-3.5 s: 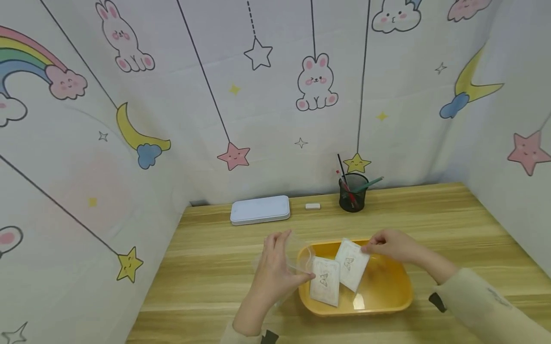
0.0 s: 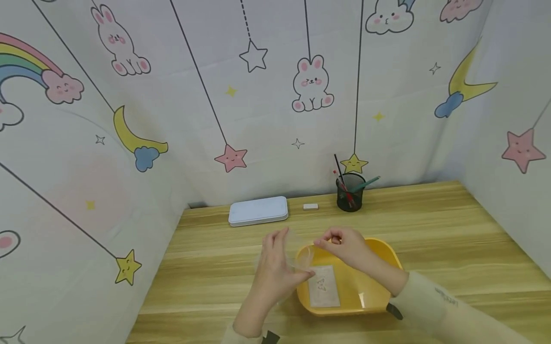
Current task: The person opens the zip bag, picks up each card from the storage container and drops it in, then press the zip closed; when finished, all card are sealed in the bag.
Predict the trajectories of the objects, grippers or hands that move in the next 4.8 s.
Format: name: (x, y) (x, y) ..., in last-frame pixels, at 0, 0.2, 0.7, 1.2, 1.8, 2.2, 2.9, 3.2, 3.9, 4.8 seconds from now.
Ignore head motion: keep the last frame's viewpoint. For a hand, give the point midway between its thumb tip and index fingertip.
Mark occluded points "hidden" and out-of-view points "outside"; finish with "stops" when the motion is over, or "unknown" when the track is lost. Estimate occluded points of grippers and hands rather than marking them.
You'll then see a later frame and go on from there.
white card with cartoon print: (323, 286) (323, 286) (323, 286) (323, 286) (321, 287) (322, 285) (321, 251) (322, 234) (314, 221) (305, 238)
left hand: (295, 248) (290, 246) (286, 247) (287, 248) (285, 248) (285, 247) (284, 247) (284, 247) stops
right hand: (313, 244) (316, 253) (331, 269) (329, 272) (327, 275) (330, 271) (336, 247) (337, 235) (329, 228) (319, 244)

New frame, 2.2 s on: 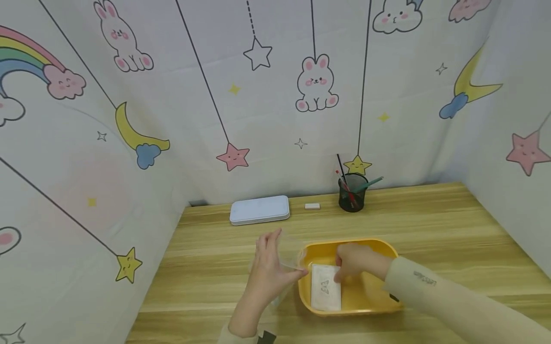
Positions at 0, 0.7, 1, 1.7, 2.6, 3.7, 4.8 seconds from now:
white card with cartoon print: (325, 287) (325, 252) (327, 235) (319, 222) (310, 239) (303, 250) hidden
left hand: (288, 248) (287, 248) (287, 248) (287, 247) (292, 247) (302, 248) (291, 231)
right hand: (333, 271) (340, 247) (340, 236) (333, 229) (323, 245) (305, 260) (301, 254)

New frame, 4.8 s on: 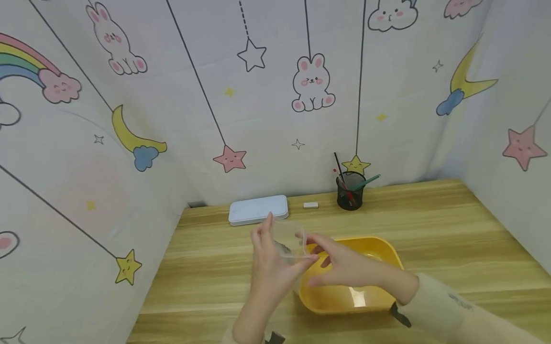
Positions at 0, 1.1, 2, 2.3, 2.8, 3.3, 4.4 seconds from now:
clear plastic zip bag: (290, 248) (303, 263) (314, 264) (316, 262) (315, 262) (313, 263) (316, 258)
left hand: (288, 232) (280, 225) (298, 235) (302, 235) (302, 237) (300, 236) (288, 234)
right hand: (298, 255) (305, 233) (307, 232) (306, 233) (304, 235) (304, 235) (317, 232)

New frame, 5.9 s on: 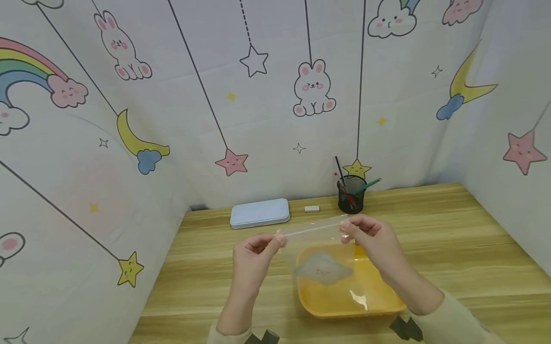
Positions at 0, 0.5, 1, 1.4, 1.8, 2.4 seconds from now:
clear plastic zip bag: (319, 252) (320, 250) (309, 265) (265, 275) (258, 292) (268, 301)
left hand: (278, 236) (277, 234) (278, 231) (241, 232) (242, 251) (248, 261)
right hand: (336, 223) (337, 220) (321, 226) (324, 225) (314, 254) (318, 257)

